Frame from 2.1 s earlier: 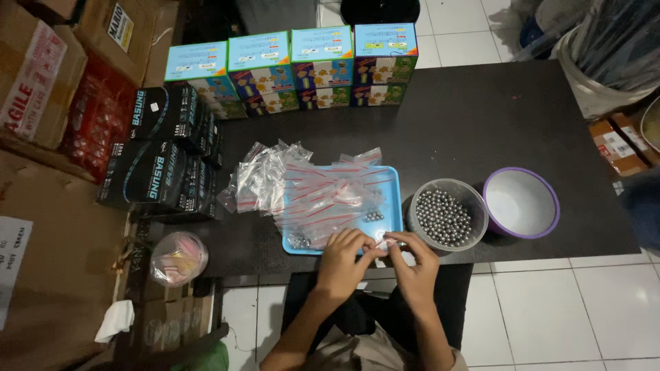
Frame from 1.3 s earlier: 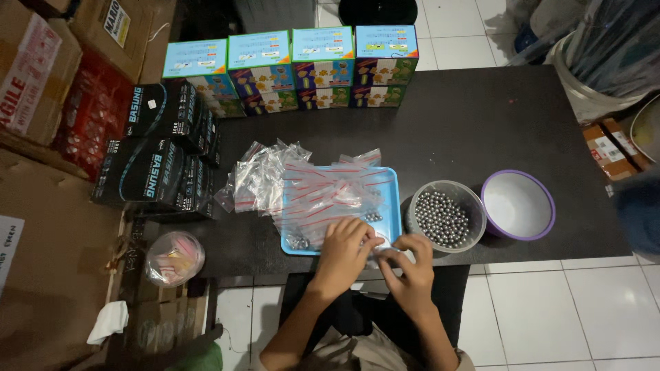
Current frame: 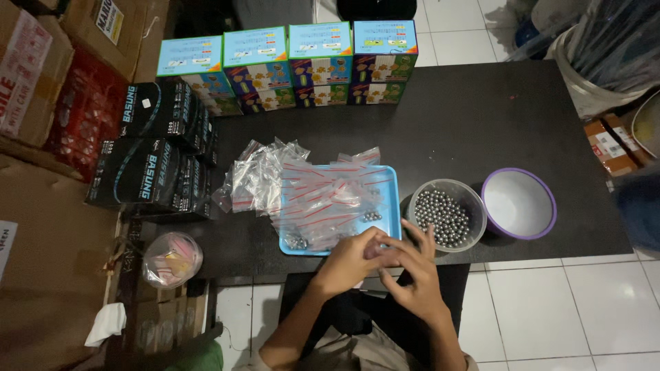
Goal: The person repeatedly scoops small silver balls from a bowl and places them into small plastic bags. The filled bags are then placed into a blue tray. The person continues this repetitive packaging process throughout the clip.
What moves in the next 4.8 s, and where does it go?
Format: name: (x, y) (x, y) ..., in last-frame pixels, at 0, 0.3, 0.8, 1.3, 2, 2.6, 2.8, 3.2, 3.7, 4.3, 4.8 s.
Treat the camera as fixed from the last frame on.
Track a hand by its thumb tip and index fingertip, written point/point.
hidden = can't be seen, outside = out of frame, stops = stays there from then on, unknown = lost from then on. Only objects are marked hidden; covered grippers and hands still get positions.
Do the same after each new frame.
small clear zip bag: (377, 253) (377, 253) (376, 254) (377, 253) (378, 258) (393, 252) (394, 240) (392, 232) stops
left hand: (397, 259)/(383, 249) (402, 265)/(391, 252) (396, 256)/(389, 254) (397, 261)/(389, 257) (402, 271)/(393, 263) (415, 267)/(399, 259) (421, 246)/(407, 242) (416, 232)/(403, 233) stops
right hand: (382, 267)/(379, 260) (386, 270)/(379, 263) (389, 263)/(378, 264) (387, 262)/(391, 262) (391, 273)/(372, 257) (418, 268)/(400, 254) (453, 241)/(448, 217) (442, 240)/(439, 211) (442, 236)/(443, 225) (460, 226)/(462, 221) (449, 224)/(446, 219)

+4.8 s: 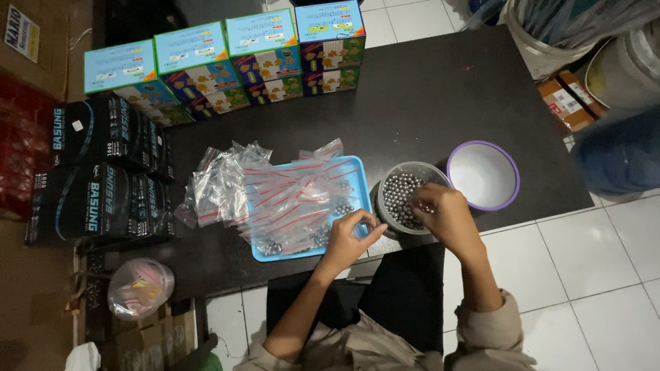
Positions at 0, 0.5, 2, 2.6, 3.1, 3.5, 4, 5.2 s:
pinch of silver balls: (424, 207) (379, 239) hidden hidden hidden hidden hidden hidden
pinch of silver balls: hidden hidden hidden (411, 203) (383, 226) (381, 224) hidden hidden
right hand: (415, 211)/(411, 206) (363, 236)/(357, 231) (400, 217)/(397, 209) (396, 210)/(401, 203) (369, 234)/(366, 224) (366, 230)/(364, 221) (400, 217)/(395, 204) (401, 222)/(407, 218)

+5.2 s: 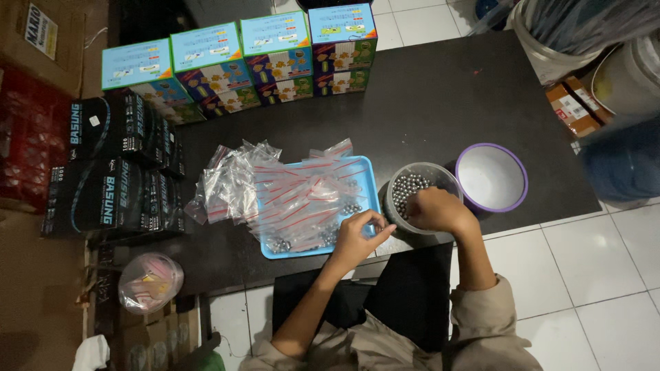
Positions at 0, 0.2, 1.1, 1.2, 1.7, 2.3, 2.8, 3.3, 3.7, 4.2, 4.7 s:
right hand: (409, 222)/(414, 218) (412, 224)/(409, 220) (413, 219)/(408, 211) (404, 219)/(401, 210) (385, 211)/(387, 210) (403, 220)/(399, 212) (406, 224)/(400, 217) (405, 225)/(404, 221) (406, 223)/(400, 218) (403, 223)/(398, 216) (407, 215)/(405, 207)

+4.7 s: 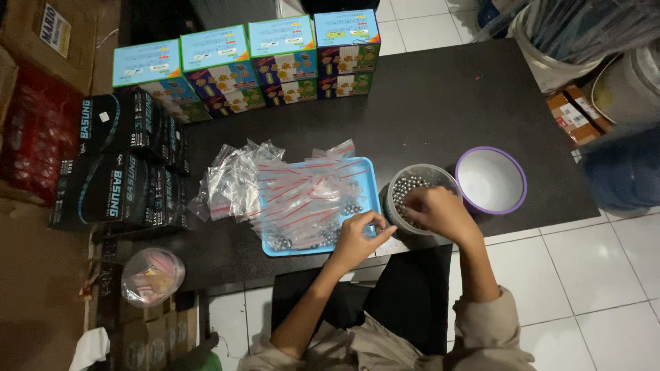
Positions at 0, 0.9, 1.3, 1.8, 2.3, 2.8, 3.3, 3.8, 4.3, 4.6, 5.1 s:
small clear zip bag: (371, 231) (370, 223) (368, 224) (368, 224) (373, 225) (360, 229) (364, 224) (365, 224) (362, 226) (356, 215) (348, 231)
left hand: (395, 229)/(383, 229) (390, 222)/(382, 220) (390, 221)/(381, 222) (387, 225)/(379, 220) (365, 223)/(379, 202) (366, 228)/(358, 193) (368, 221)/(367, 219) (369, 221)/(368, 221) (354, 225)/(360, 217) (344, 212)/(340, 193) (323, 215)/(322, 201)
right hand: (407, 214)/(405, 207) (400, 207)/(397, 202) (401, 210)/(398, 202) (380, 214)/(381, 208) (383, 221)/(381, 207) (366, 220)/(366, 223) (377, 210)/(374, 216) (380, 211)/(373, 218) (378, 212)/(374, 219) (367, 202)/(365, 203) (353, 233)/(364, 206)

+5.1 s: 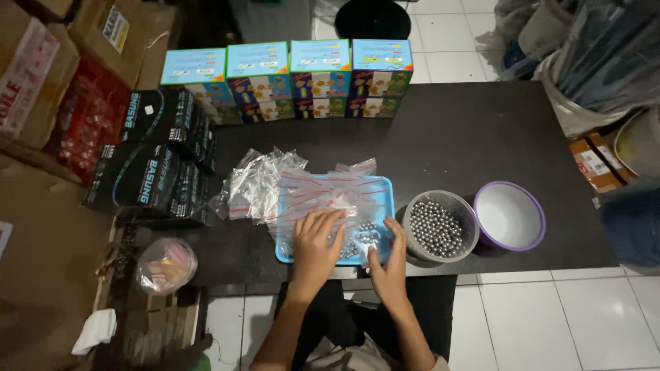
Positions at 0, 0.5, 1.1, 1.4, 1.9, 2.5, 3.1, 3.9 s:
small clear zip bag: (365, 245) (347, 249) (350, 241) (352, 241) (342, 251) hidden hidden hidden
left hand: (344, 225)/(345, 212) (324, 257)/(326, 249) (344, 248)/(338, 225) (334, 246)/(349, 224) (330, 243)/(341, 218) (258, 228)/(259, 218) (249, 218)/(252, 213) (233, 225)/(234, 219)
right hand: (370, 248)/(383, 222) (359, 261)/(362, 239) (371, 237)/(376, 212) (375, 246)/(371, 237) (349, 260)/(345, 254) (348, 251)/(357, 222) (364, 244)/(368, 228) (373, 244)/(379, 229)

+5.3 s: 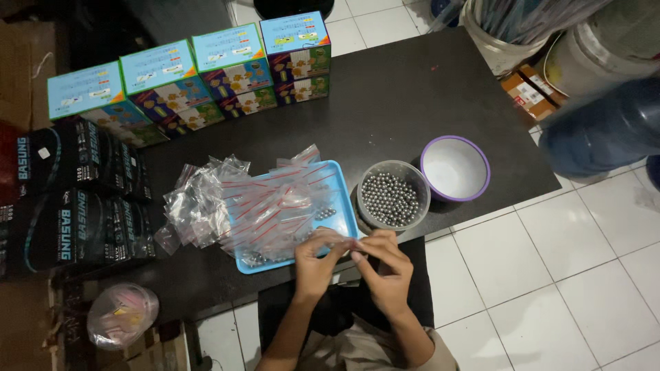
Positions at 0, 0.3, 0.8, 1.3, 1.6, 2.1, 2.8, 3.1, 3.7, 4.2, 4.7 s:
small clear zip bag: (343, 247) (349, 246) (343, 241) (366, 248) (370, 244) (355, 238) (347, 229) stops
left hand: (352, 241)/(352, 242) (353, 238)/(357, 242) (351, 239)/(348, 234) (364, 241)/(369, 223) (376, 243)/(374, 224) (372, 232)/(366, 223) (367, 226)/(355, 216) (361, 223)/(357, 215) stops
right hand: (353, 253)/(355, 245) (357, 249)/(359, 247) (354, 251)/(356, 228) (374, 258)/(360, 237) (377, 257)/(363, 235) (402, 210)/(399, 197) (395, 181)/(393, 180) (391, 179)/(392, 181) (358, 225)/(361, 218) (348, 219)/(346, 214) (402, 203)/(399, 194)

